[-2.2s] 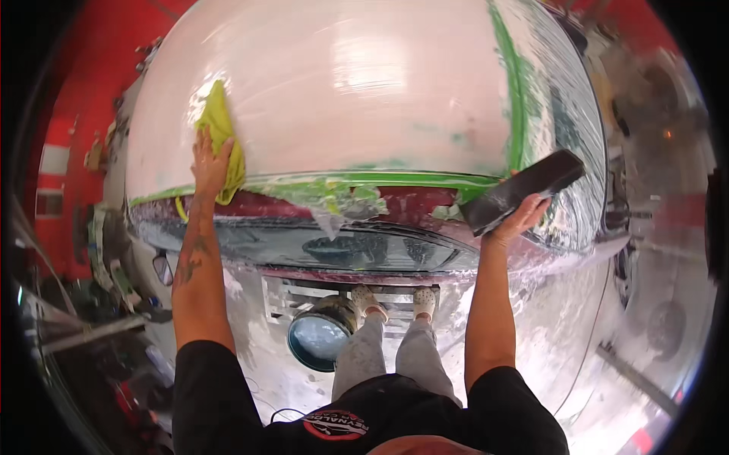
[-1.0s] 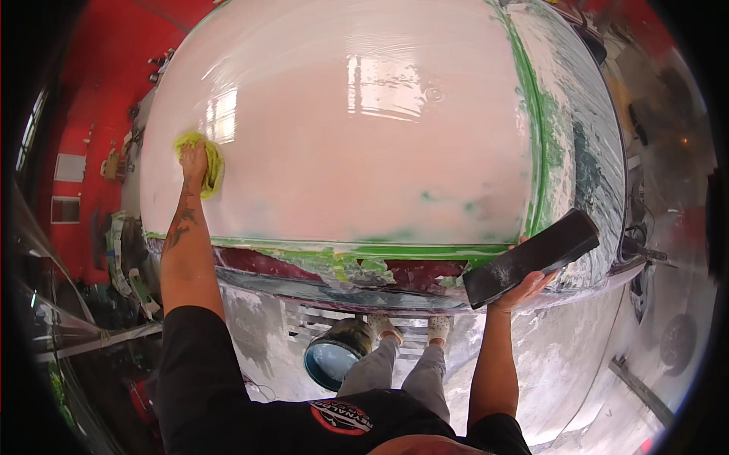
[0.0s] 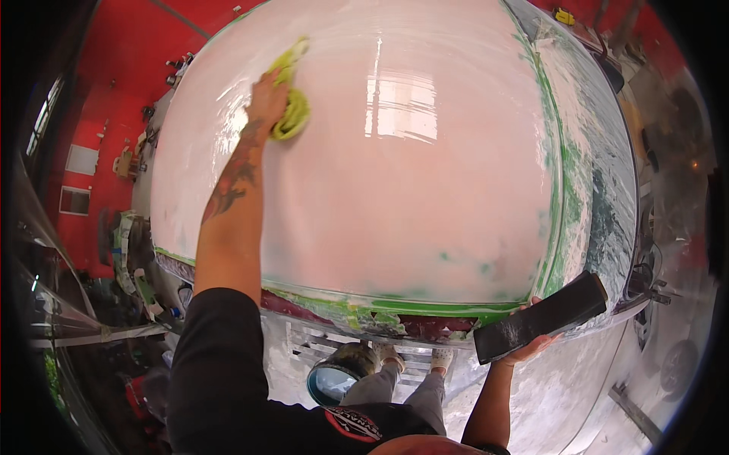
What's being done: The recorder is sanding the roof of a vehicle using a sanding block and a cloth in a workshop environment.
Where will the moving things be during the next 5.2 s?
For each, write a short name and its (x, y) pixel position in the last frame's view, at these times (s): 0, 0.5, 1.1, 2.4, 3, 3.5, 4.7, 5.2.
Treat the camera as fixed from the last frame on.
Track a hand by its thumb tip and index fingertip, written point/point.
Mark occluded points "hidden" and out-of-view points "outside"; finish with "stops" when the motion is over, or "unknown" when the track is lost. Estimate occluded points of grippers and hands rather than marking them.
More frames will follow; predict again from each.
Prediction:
yellow-green cloth: (287, 100) (275, 70) (519, 118) (179, 214) (179, 214) (179, 214) (179, 214) (174, 200)
black sanding block with sandpaper: (540, 317) (534, 325) (533, 317) (520, 145) (546, 169) (554, 175) (561, 179) (557, 170)
left hand: (284, 84)/(276, 70) (283, 47)/(272, 37) (526, 110)/(539, 112) (349, 258)/(336, 211) (391, 54)/(361, 28) (393, 189)/(379, 134) (337, 242)/(331, 198) (179, 192)/(177, 192)
right hand: (548, 338)/(560, 307) (547, 348)/(544, 315) (534, 341)/(553, 311) (562, 149)/(536, 126) (590, 162)/(559, 127) (596, 175)/(571, 139) (602, 183)/(570, 136) (598, 171)/(557, 128)

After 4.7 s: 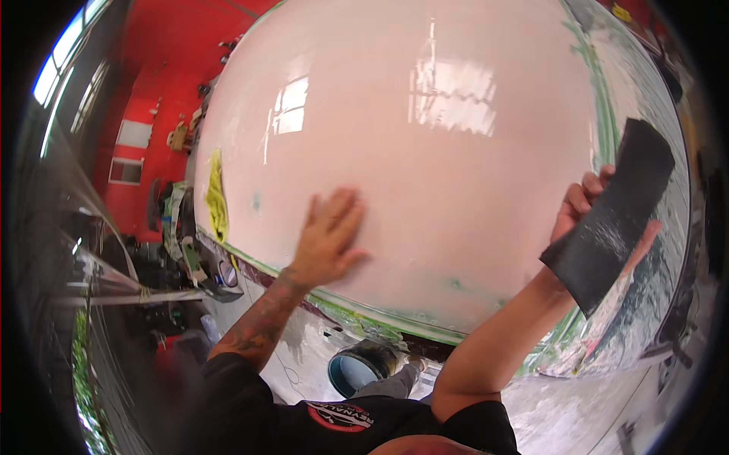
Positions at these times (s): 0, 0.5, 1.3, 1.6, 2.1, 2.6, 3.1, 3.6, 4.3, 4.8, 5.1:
yellow-green cloth: (216, 198) (218, 183) (483, 220) (318, 203) (250, 191) (256, 192) (275, 204) (241, 201) (243, 203) (243, 207) (243, 209)
black sanding block with sandpaper: (613, 216) (609, 207) (657, 236) (592, 238) (590, 428) (578, 423) (532, 332) (387, 178) (329, 187) (458, 193) (458, 196)
left hand: (362, 247)/(359, 201) (224, 176)/(223, 174) (513, 257)/(528, 213) (318, 214)/(303, 180) (257, 192)/(256, 178) (259, 202)/(257, 186) (276, 209)/(267, 193) (254, 204)/(232, 189) (251, 200)/(231, 191) (246, 197)/(223, 185) (247, 201)/(224, 189)
right hand: (658, 232)/(631, 164) (657, 219)/(615, 151) (693, 301)/(697, 196) (673, 293)/(637, 193) (583, 450)/(605, 417) (578, 439)/(590, 417) (521, 346)/(553, 316) (384, 203)/(392, 173) (331, 213)/(327, 185) (446, 223)/(481, 197) (458, 255)/(478, 212)

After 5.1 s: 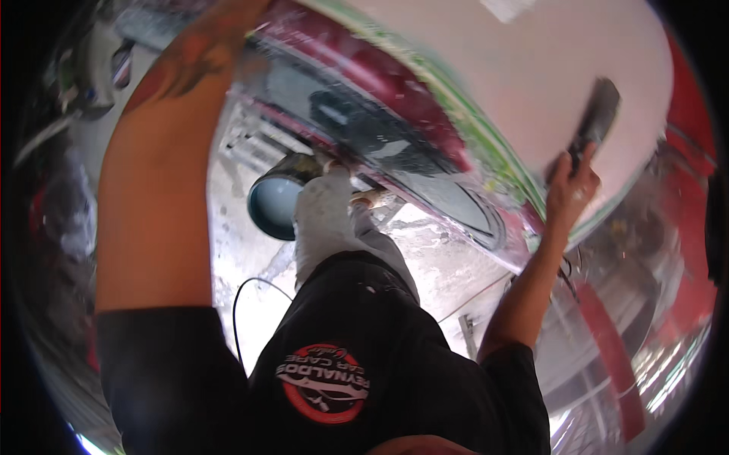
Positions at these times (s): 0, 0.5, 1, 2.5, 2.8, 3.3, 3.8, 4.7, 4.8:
black sanding block with sandpaper: (590, 127) (582, 131) (585, 141) (535, 63) (537, 60) outside outside (562, 93) outside
right hand: (563, 155)/(589, 144) (547, 151)/(579, 149) (556, 169)/(579, 161) (493, 68)/(534, 64) (496, 77)/(533, 70) (400, 6)/outside outside (520, 102)/(552, 101) (441, 33)/(476, 13)

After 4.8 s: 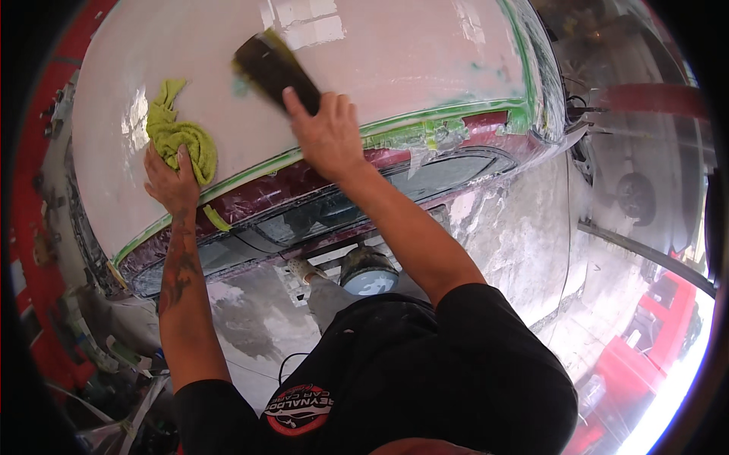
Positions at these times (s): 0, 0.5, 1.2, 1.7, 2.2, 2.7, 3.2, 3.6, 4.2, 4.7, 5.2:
black sanding block with sandpaper: (280, 77) (313, 57) (217, 100) (332, 49) (438, 39) (466, 47) (320, 30) (215, 104) (221, 110) (237, 111) (299, 73)
right hand: (301, 118)/(295, 87) (323, 99)/(321, 67) (247, 133)/(229, 107) (346, 93)/(341, 62) (431, 70)/(440, 48) (450, 75)/(460, 53) (331, 65)/(332, 38) (257, 119)/(239, 98) (267, 131)/(244, 109) (270, 148)/(249, 125) (316, 119)/(312, 87)

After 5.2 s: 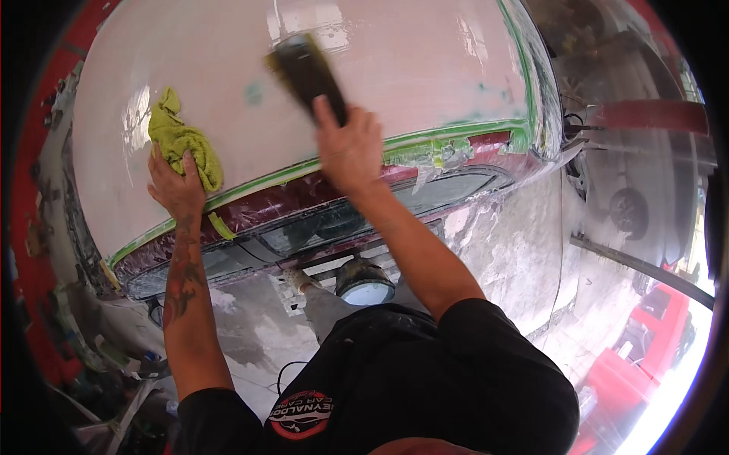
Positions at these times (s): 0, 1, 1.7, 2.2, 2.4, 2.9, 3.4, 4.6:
yellow-green cloth: (183, 141) (178, 147) (178, 144) (180, 145) (181, 141) (185, 144) (185, 147) (172, 161)
black sanding block with sandpaper: (311, 84) (462, 41) (439, 63) (468, 69) (315, 70) (452, 29) (223, 95) (441, 51)
left hand: (186, 151)/(156, 143) (182, 158)/(153, 150) (183, 156)/(153, 146) (184, 156)/(153, 148) (188, 152)/(156, 143) (193, 156)/(159, 146) (193, 159)/(160, 147) (172, 175)/(149, 163)
right hand: (325, 131)/(324, 99) (451, 64)/(463, 45) (424, 95)/(441, 73) (451, 94)/(468, 74) (320, 114)/(320, 83) (454, 47)/(462, 28) (232, 116)/(213, 95) (452, 82)/(458, 56)

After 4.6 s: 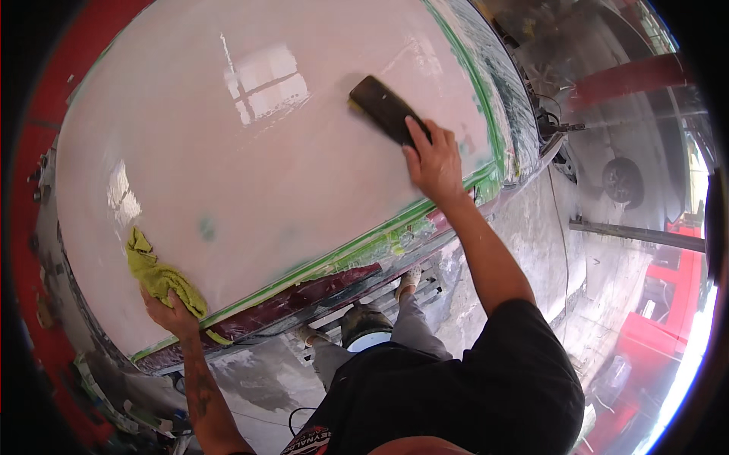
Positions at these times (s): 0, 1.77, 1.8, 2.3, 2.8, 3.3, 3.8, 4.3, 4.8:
yellow-green cloth: (163, 276) (173, 265) (173, 262) (171, 265) (172, 265) (172, 265) (172, 264) (173, 261) (171, 269)
black sanding block with sandpaper: (392, 116) (311, 41) (324, 29) (241, 80) (246, 84) (244, 88) (241, 101) (282, 46) (344, 31)
left hand: (167, 289)/(143, 282) (185, 281)/(150, 273) stops
right hand: (409, 149)/(411, 118) (324, 83)/(322, 57) (333, 48)/(339, 26) (261, 101)/(255, 75) (264, 98)/(255, 70) (266, 100)/(254, 72) (259, 118)/(249, 90) (275, 61)/(278, 35) (334, 35)/(345, 17)

